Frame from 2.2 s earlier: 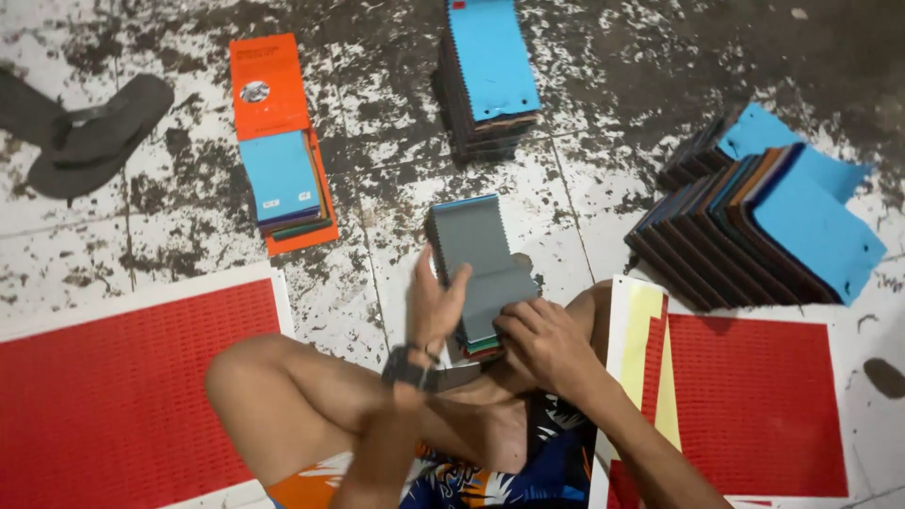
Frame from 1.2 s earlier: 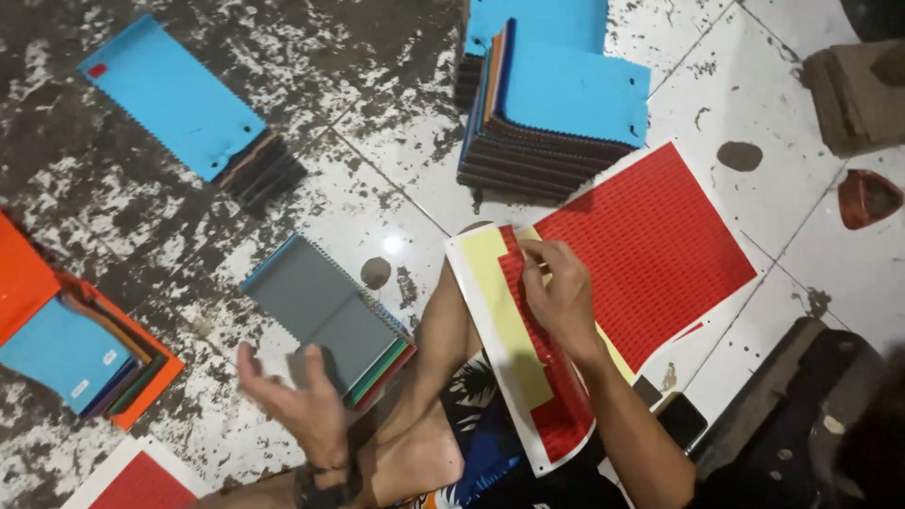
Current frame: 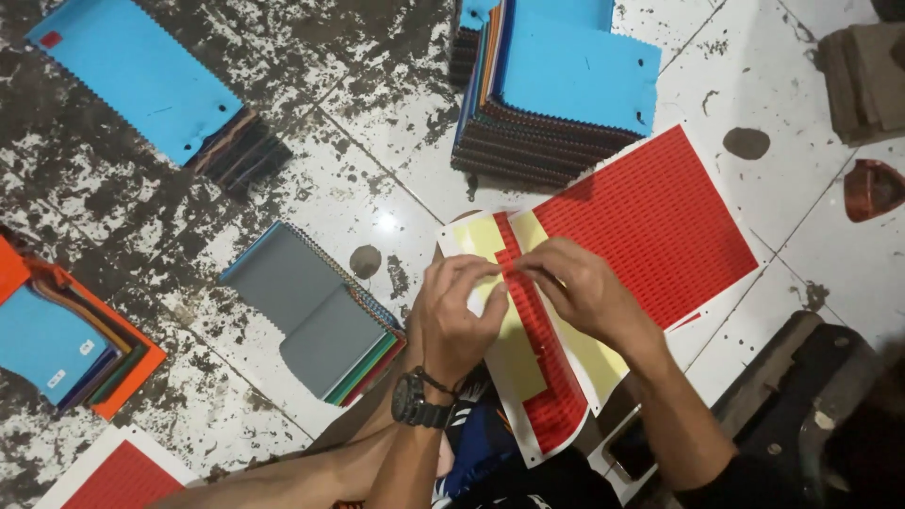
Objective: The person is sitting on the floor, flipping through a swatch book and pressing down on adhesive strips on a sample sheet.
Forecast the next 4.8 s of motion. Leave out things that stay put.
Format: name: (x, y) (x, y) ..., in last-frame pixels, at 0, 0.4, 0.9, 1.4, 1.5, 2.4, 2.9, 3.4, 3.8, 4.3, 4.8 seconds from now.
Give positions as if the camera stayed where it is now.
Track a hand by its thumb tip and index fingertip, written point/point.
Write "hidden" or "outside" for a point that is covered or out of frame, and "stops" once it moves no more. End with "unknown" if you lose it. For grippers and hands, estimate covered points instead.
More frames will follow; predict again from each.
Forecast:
left hand: (502, 286)/(499, 273) (497, 278)/(495, 272) (502, 283)/(454, 230) (490, 284)/(455, 227) (501, 289)/(465, 220) (506, 282)/(459, 230) (491, 286)/(436, 235) (514, 294)/(485, 233) (510, 288)/(462, 223) (502, 287)/(462, 229) (504, 292)/(457, 229)
right hand: (523, 273)/(515, 264) (524, 267)/(516, 251) (493, 260)/(505, 253) (510, 265)/(507, 258) (517, 273)/(497, 260) (500, 266)/(509, 258) (513, 280)/(519, 268) (530, 300)/(525, 279) (504, 267)/(514, 255) stops

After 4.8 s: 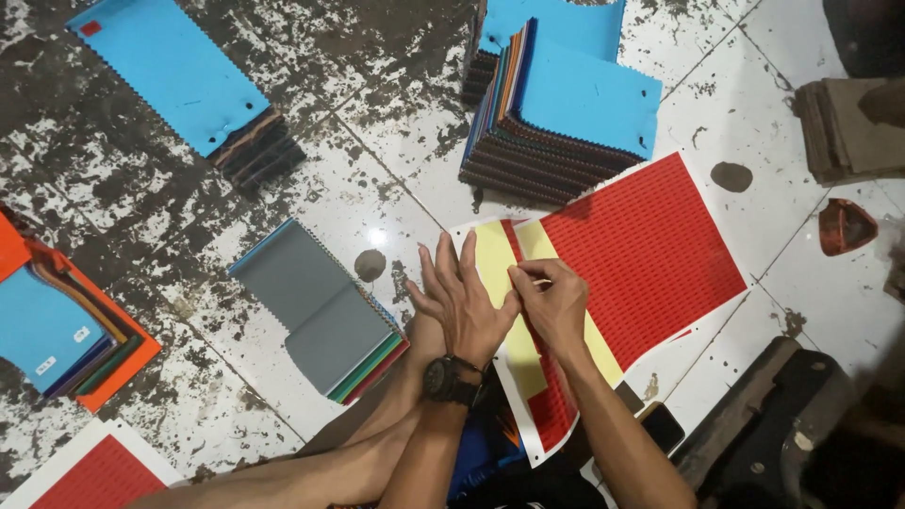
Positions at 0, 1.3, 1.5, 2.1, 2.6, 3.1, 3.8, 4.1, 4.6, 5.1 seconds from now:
fabric swatch book with grey and dark pages: (317, 308) (317, 308) (317, 308) (317, 308) (317, 308) (327, 305) (333, 301) stops
partly peeled red sticker sheet with yellow backing: (519, 341) (509, 312) stops
small red sticker: hidden hidden hidden (240, 324) (263, 270) (261, 268) hidden hidden hidden hidden
small red sticker: hidden hidden hidden hidden hidden hidden hidden (226, 283) (254, 280) (271, 261)
small red sticker: hidden (289, 280) (267, 293) (170, 294) hidden hidden hidden hidden hidden hidden
left hand: (510, 298)/(470, 233) (384, 356)/(300, 296) (369, 358)/(279, 306) (167, 340)/(243, 317) (252, 302)/(217, 284) (263, 291)/(246, 281) (260, 296)/(253, 275) (230, 305)/(199, 279) (230, 303)/(205, 268) (243, 295)/(218, 281)
right hand: (513, 272)/(519, 267) (401, 329)/(383, 310) (385, 330)/(369, 294) (259, 317)/(251, 312) (274, 267)/(276, 265) (270, 262)/(275, 262) (280, 252)/(270, 244) (289, 265)/(280, 262) (274, 280)/(273, 278) (283, 263)/(289, 263)

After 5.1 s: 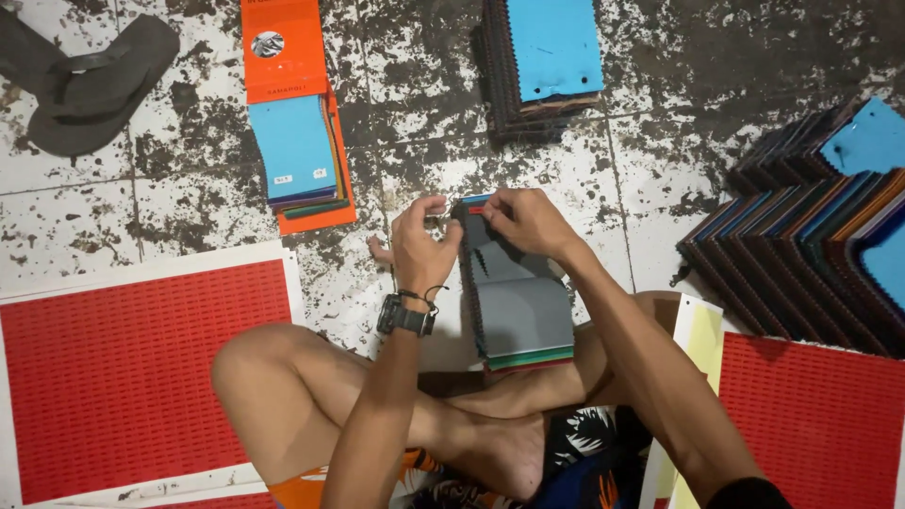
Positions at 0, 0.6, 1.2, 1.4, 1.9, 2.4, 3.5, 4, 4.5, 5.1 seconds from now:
small red sticker: hidden hidden (437, 198) (461, 201) (476, 213) (479, 215) hidden hidden hidden hidden
small red sticker: hidden hidden (447, 223) (467, 228) (473, 242) hidden hidden (477, 224) (475, 231) (477, 213)
left hand: (455, 227)/(446, 203) (475, 218)/(438, 183) (422, 211)/(408, 181) (428, 201)/(433, 177) (444, 206)/(449, 180) (445, 217)/(445, 204) (435, 207)/(415, 181) (435, 191)/(448, 171) (445, 189)/(459, 174) (443, 215)/(445, 199)
right hand: (488, 218)/(489, 221) (494, 212)/(492, 193) (509, 256)/(506, 248) (490, 234)/(485, 224) (491, 225)/(487, 223) (490, 221)/(487, 222) (498, 207)/(502, 215) (493, 227)/(486, 219) (486, 236)/(482, 231) (488, 216)/(484, 218)

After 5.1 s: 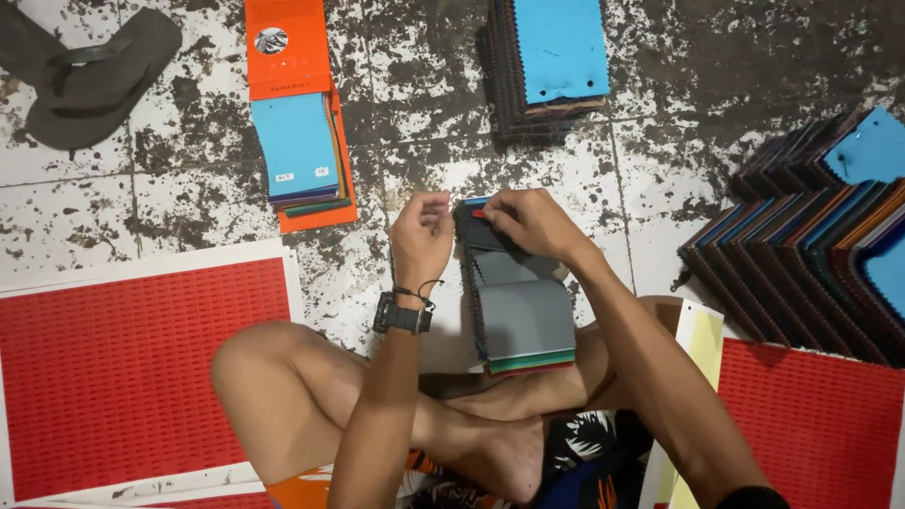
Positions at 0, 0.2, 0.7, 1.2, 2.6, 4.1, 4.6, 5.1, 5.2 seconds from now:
partly peeled red sticker sheet with yellow backing: (687, 402) (687, 402) (687, 402) (687, 402) (687, 402) (687, 402) (684, 441) (644, 422) (646, 421)
left hand: (445, 215)/(448, 199) (444, 230)/(455, 217) (458, 237)/(475, 219) (453, 242)/(470, 230) (447, 236)/(472, 218) (487, 298)/(452, 262) (735, 475)/(763, 432) (683, 415)/(682, 363) (694, 409)/(682, 359)
right hand: (491, 216)/(486, 218) (488, 215)/(485, 217) (492, 221)/(505, 210) (505, 204)/(512, 212) (523, 235)/(512, 226) (571, 320)/(595, 270) (714, 428)/(708, 397) (698, 375)/(699, 366) (688, 368)/(697, 366)

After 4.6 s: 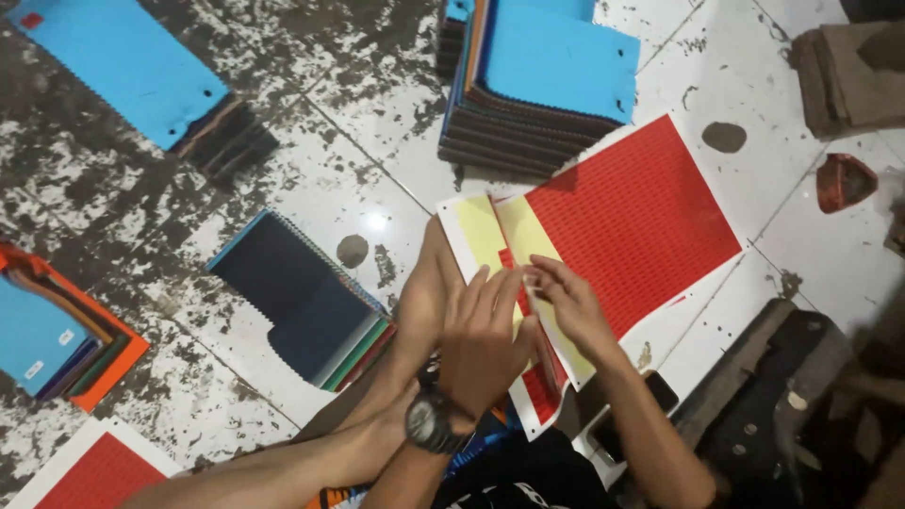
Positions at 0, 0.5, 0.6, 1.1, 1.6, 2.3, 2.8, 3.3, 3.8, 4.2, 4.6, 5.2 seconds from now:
left hand: (535, 315)/(526, 270) (500, 291)/(469, 253) (499, 282)/(468, 251) (497, 288)/(466, 256) (505, 283)/(466, 254) (492, 289)/(461, 258) (498, 286)/(466, 257) (494, 277)/(484, 256) (495, 281)/(462, 250) (491, 276)/(452, 249) (497, 273)/(456, 250) (493, 280)/(469, 250)
right hand: (543, 277)/(529, 255) (495, 250)/(495, 241) (485, 251)/(494, 242) (479, 250)/(489, 250) (506, 246)/(496, 239) (477, 257)/(491, 245) (479, 248)/(488, 242) (499, 267)/(478, 247) (489, 264)/(500, 252) (481, 263)/(488, 261) (484, 259)/(494, 253) (509, 263)/(500, 244)

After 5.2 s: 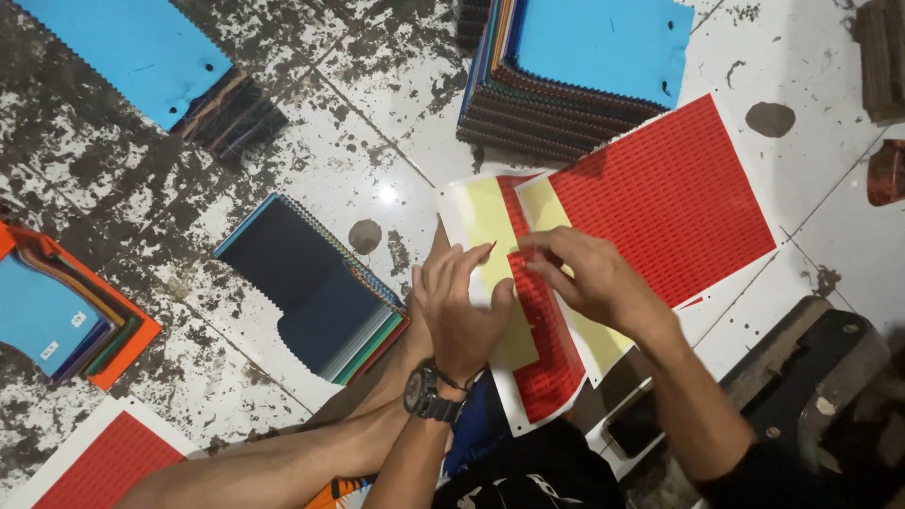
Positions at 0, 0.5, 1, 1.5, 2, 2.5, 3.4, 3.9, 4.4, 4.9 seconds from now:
fabric swatch book with grey and dark pages: (310, 288) (310, 288) (310, 288) (310, 288) (310, 288) (310, 288) (310, 288) (310, 288) (322, 287) (335, 279)
small red sticker: hidden hidden hidden hidden hidden hidden hidden (322, 256) (142, 301) (167, 290)
small red sticker: hidden hidden hidden hidden hidden hidden hidden (353, 279) (185, 311) (203, 297)
left hand: (511, 281)/(487, 247) (511, 281)/(462, 231) (518, 276)/(470, 240) (519, 277)/(472, 239) (520, 290)/(484, 235) (519, 283)/(462, 231) (502, 296)/(458, 244) (415, 332)/(345, 280) (133, 333)/(189, 306) (173, 308)/(211, 292)
right hand: (529, 263)/(520, 242) (541, 259)/(528, 245) (503, 263)/(520, 253) (504, 262)/(515, 253) (537, 281)/(526, 268) (515, 268)/(525, 255) (532, 293)/(518, 263) (457, 295)/(438, 267) (281, 261)/(265, 257) (273, 242)/(278, 238)

